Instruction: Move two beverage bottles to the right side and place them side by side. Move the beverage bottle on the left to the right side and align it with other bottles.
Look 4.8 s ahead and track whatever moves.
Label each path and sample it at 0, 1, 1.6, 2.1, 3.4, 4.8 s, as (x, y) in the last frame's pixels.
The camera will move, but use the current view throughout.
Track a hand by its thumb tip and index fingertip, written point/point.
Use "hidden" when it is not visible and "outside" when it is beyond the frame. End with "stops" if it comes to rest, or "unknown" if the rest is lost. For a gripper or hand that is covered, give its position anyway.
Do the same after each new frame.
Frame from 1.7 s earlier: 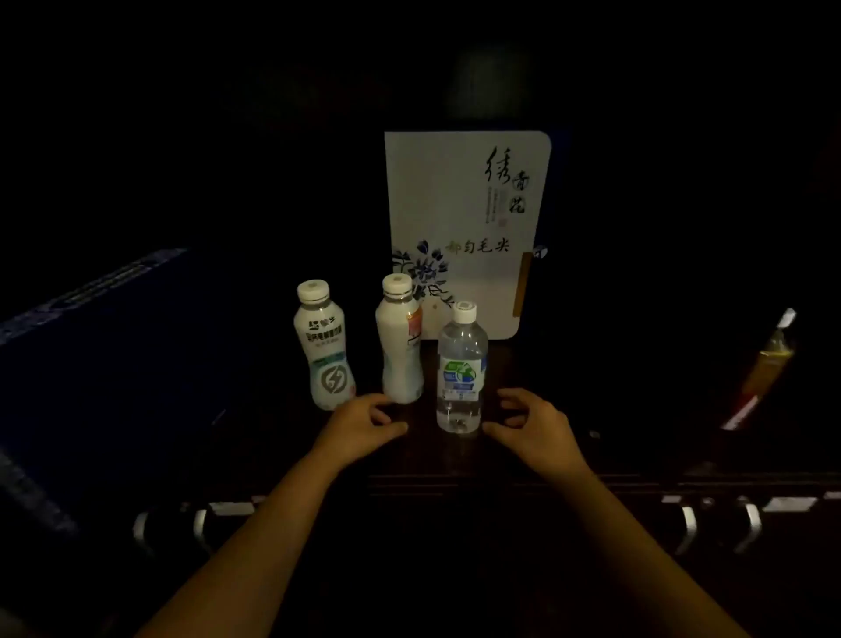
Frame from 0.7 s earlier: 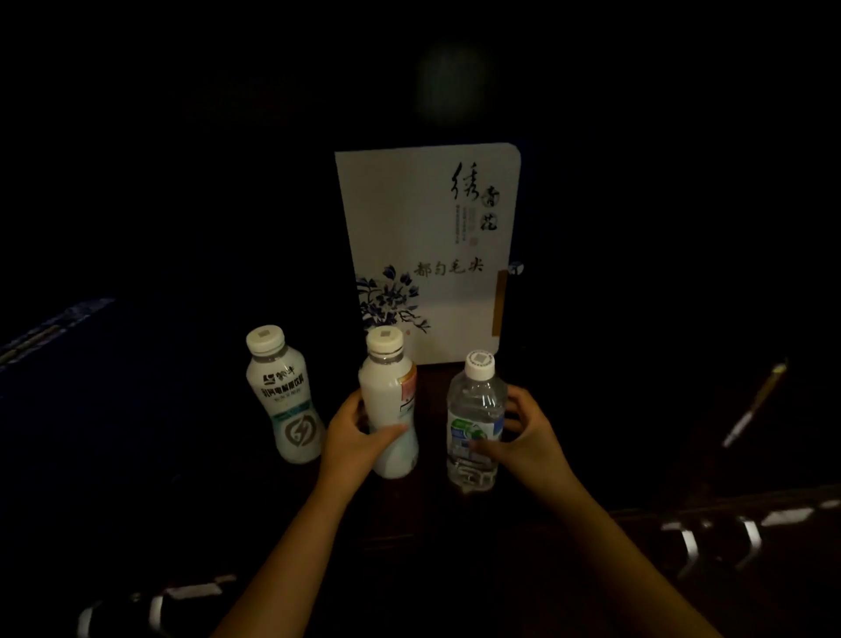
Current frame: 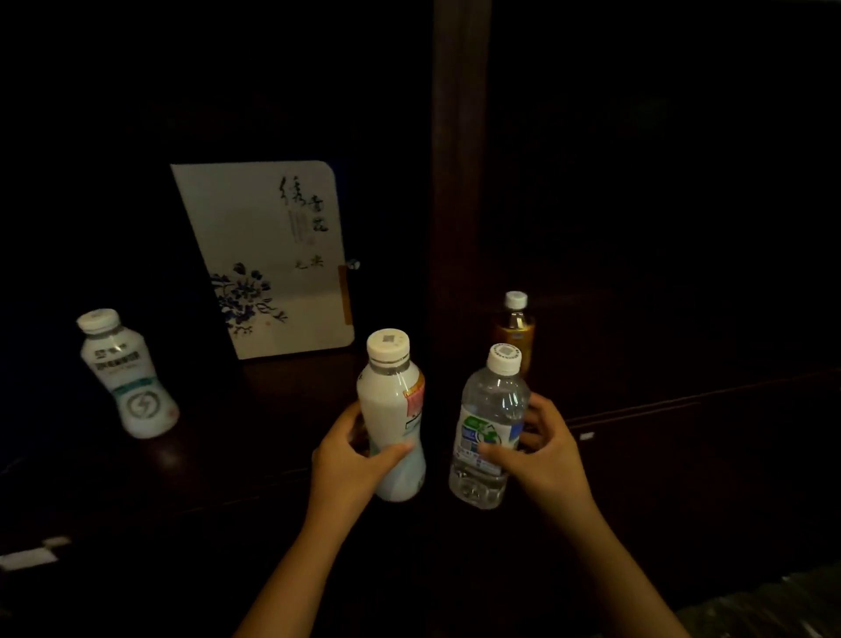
white drink bottle: (393, 418) (609, 347) (584, 337) (585, 333) hidden (580, 337)
clear water bottle: (490, 429) (676, 338) (637, 333) (630, 332) hidden hidden
white drink bottle: (129, 376) (129, 376) (129, 376) (129, 376) (129, 376) (233, 399)
left hand: (411, 445)/(381, 398) (626, 363)/(586, 335) (602, 351)/(566, 329) (604, 353)/(554, 325) (175, 489)/(156, 455) (197, 393)/(181, 340)
right hand: (478, 452)/(507, 396) (661, 356)/(679, 315) (626, 350)/(638, 314) (627, 350)/(641, 311) (242, 442)/(259, 393) (196, 424)/(210, 374)

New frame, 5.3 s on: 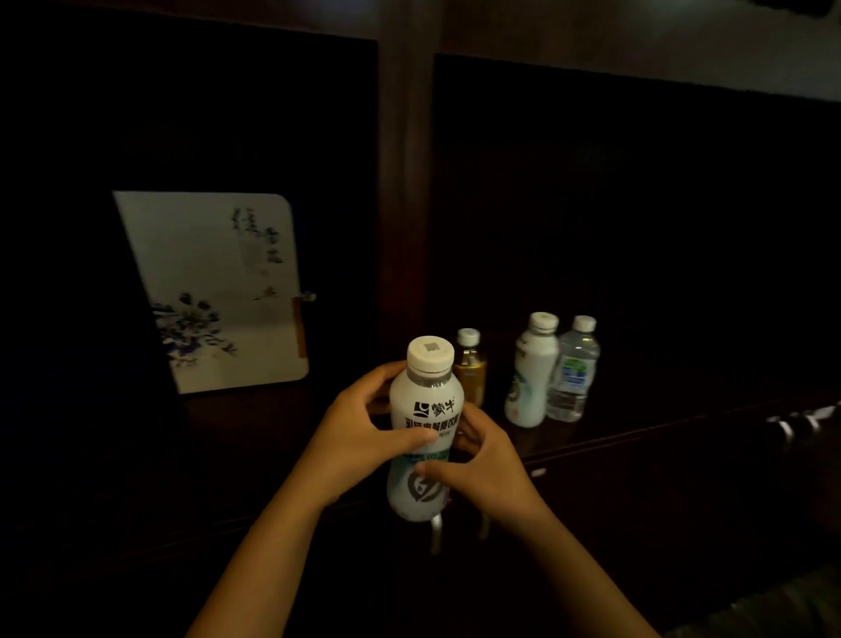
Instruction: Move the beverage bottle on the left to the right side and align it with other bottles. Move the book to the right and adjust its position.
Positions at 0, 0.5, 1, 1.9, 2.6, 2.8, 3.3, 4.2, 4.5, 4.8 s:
white drink bottle: (424, 430) (592, 429) (616, 388) (584, 374) (592, 372) (592, 372) (592, 372) hidden hidden hidden
left hand: (435, 435)/(421, 367) (636, 424)/(621, 365) (662, 372)/(646, 332) (638, 354)/(609, 322) (605, 412)/(585, 394) (533, 471)/(498, 441) (221, 526)/(189, 474) (129, 333)/(112, 307) (150, 283)/(126, 252) (169, 292)/(150, 267)
right hand: (417, 470)/(429, 403) (611, 452)/(617, 403) (640, 397)/(640, 362) (618, 380)/(614, 349) (617, 423)/(611, 390) (562, 457)/(552, 412) (305, 485)/(318, 408) (269, 299)/(304, 266) (266, 279)/(309, 245) (273, 278)/(305, 256)

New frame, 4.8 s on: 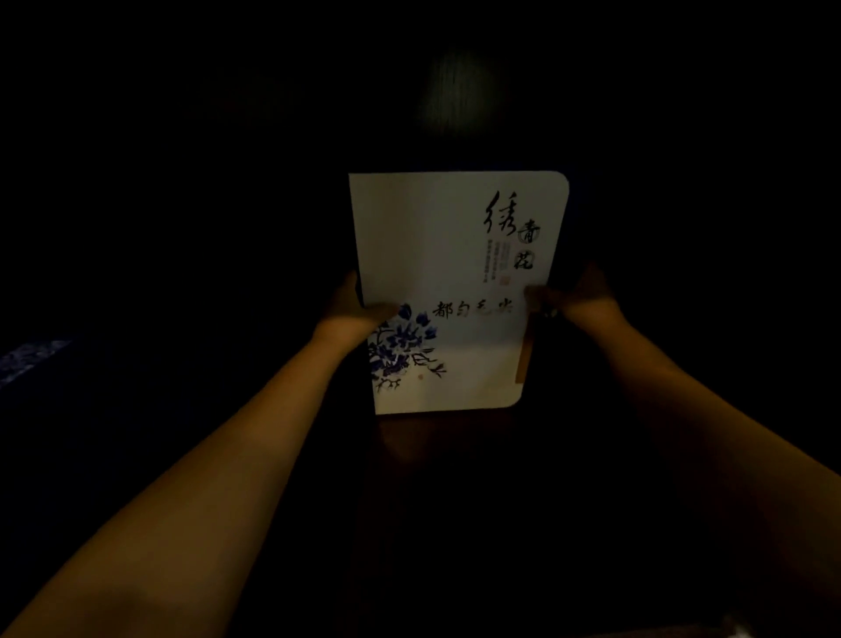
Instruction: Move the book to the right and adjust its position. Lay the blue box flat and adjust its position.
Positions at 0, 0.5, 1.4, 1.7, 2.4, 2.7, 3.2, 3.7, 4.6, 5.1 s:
white and blue book-style floral tea box: (455, 295) (455, 297) (430, 399) (431, 427) (442, 440) stops
dark blue gift box: (39, 428) (39, 428) (39, 428) (39, 428) (39, 428) (39, 428) (98, 503) (201, 466) (188, 473) (188, 449)
left hand: (399, 305)/(370, 268) (402, 308)/(371, 284) (337, 417)/(304, 365) (330, 451)/(290, 394) (259, 512)/(197, 407) outside outside outside outside outside
right hand: (526, 289)/(559, 256) (525, 294)/(554, 268) (552, 393)/(584, 349) (559, 414)/(593, 362) (584, 426)/(670, 373) (128, 602)/(251, 458) outside outside outside outside

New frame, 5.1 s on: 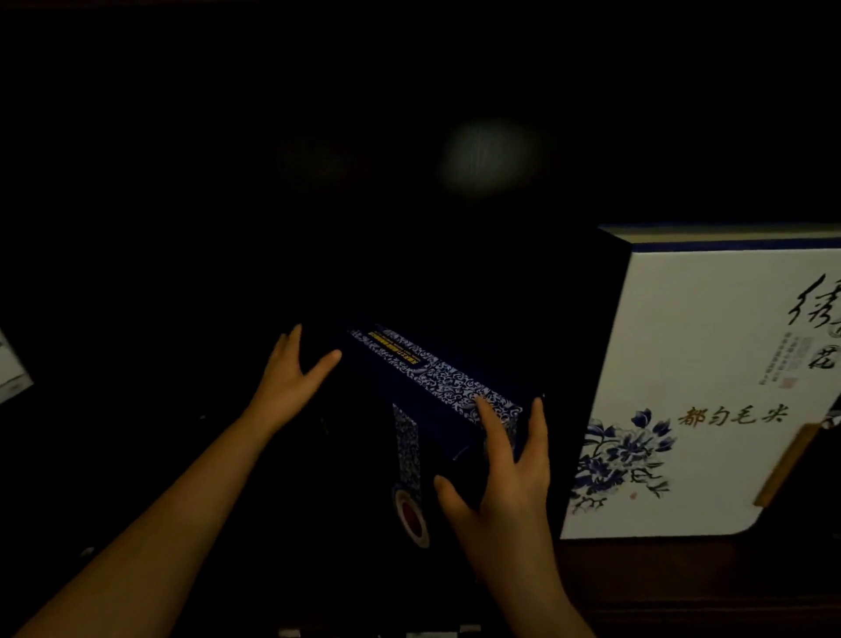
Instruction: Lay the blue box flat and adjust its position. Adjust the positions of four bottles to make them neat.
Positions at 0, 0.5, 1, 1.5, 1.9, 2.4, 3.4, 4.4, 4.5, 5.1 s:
dark blue gift box: (401, 434) (401, 430) (386, 441) (369, 453) (373, 452) (373, 453) (342, 474) stops
left hand: (340, 356)/(304, 320) (331, 323)/(332, 328) (287, 344)/(266, 345) (254, 393)/(206, 396) (248, 444)/(210, 381) (251, 444)/(215, 386) (604, 510)/(548, 391) outside outside outside
right hand: (429, 476)/(475, 392) (429, 474)/(481, 401) (462, 454)/(497, 378) (488, 424)/(519, 367) (496, 428)/(532, 373) (497, 429)/(532, 377) (766, 504)/(783, 430) outside outside outside

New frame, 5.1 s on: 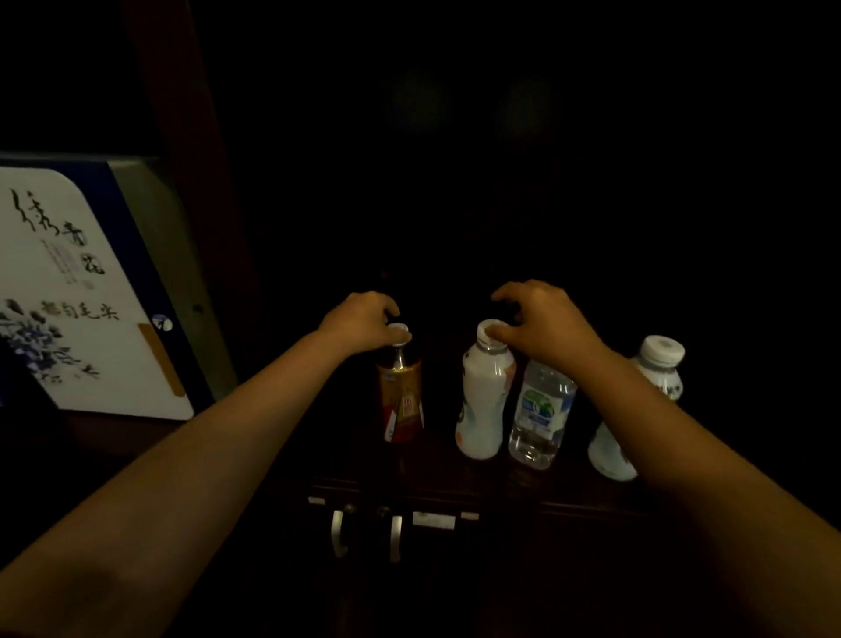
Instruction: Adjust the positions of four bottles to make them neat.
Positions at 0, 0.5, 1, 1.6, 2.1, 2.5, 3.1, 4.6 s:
clear water bottle: (543, 408) (543, 408) (543, 408) (543, 408) (543, 408) (543, 408) (546, 404) (526, 397)
white drink bottle: (641, 405) (641, 405) (641, 405) (641, 405) (641, 405) (641, 405) (636, 411) (575, 396)
amber tea bottle: (401, 387) (403, 387) (412, 385) (422, 388) (426, 390) (423, 398) stops
left hand: (409, 334)/(394, 309) (408, 336)/(401, 327) (422, 333)/(416, 322) (424, 343)/(424, 321) (432, 341)/(433, 324) (437, 320)/(434, 282) (560, 349)/(580, 341) (532, 347)/(537, 327)
right hand: (488, 326)/(493, 289) (483, 335)/(488, 316) (480, 329)/(499, 314) (479, 334)/(482, 314) (475, 334)/(476, 316) (520, 309)/(521, 286) (642, 359)/(648, 344) (579, 349)/(577, 322)

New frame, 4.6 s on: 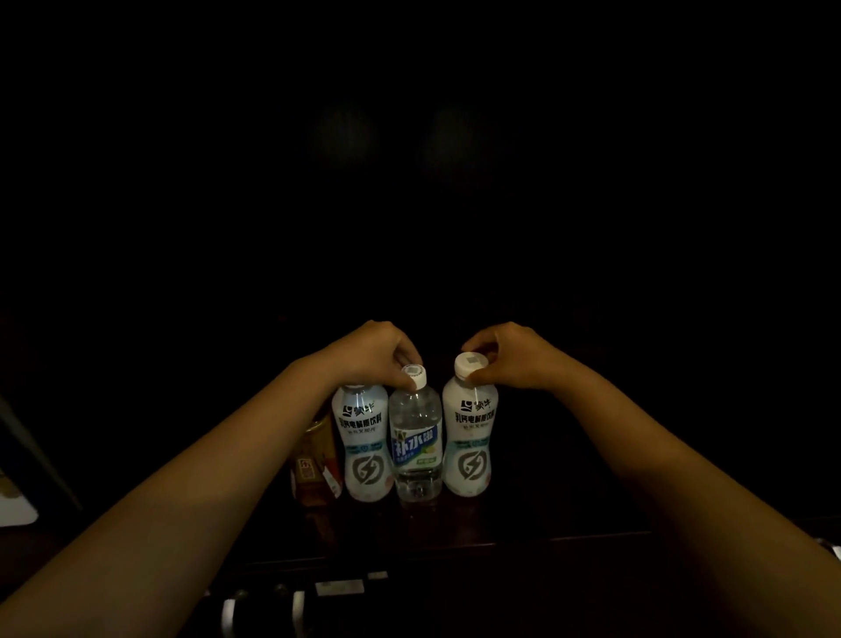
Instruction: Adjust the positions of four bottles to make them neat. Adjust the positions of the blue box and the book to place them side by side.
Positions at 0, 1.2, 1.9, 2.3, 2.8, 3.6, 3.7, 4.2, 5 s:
clear water bottle: (417, 437) (412, 427) (394, 451) (394, 451) (394, 451) hidden hidden hidden hidden
left hand: (415, 383)/(421, 361) (408, 378)/(412, 343) (116, 479)/(127, 380) outside outside outside outside outside outside
right hand: (462, 380)/(460, 350) (454, 376)/(455, 337) (223, 400)/(244, 331) outside outside outside outside outside outside

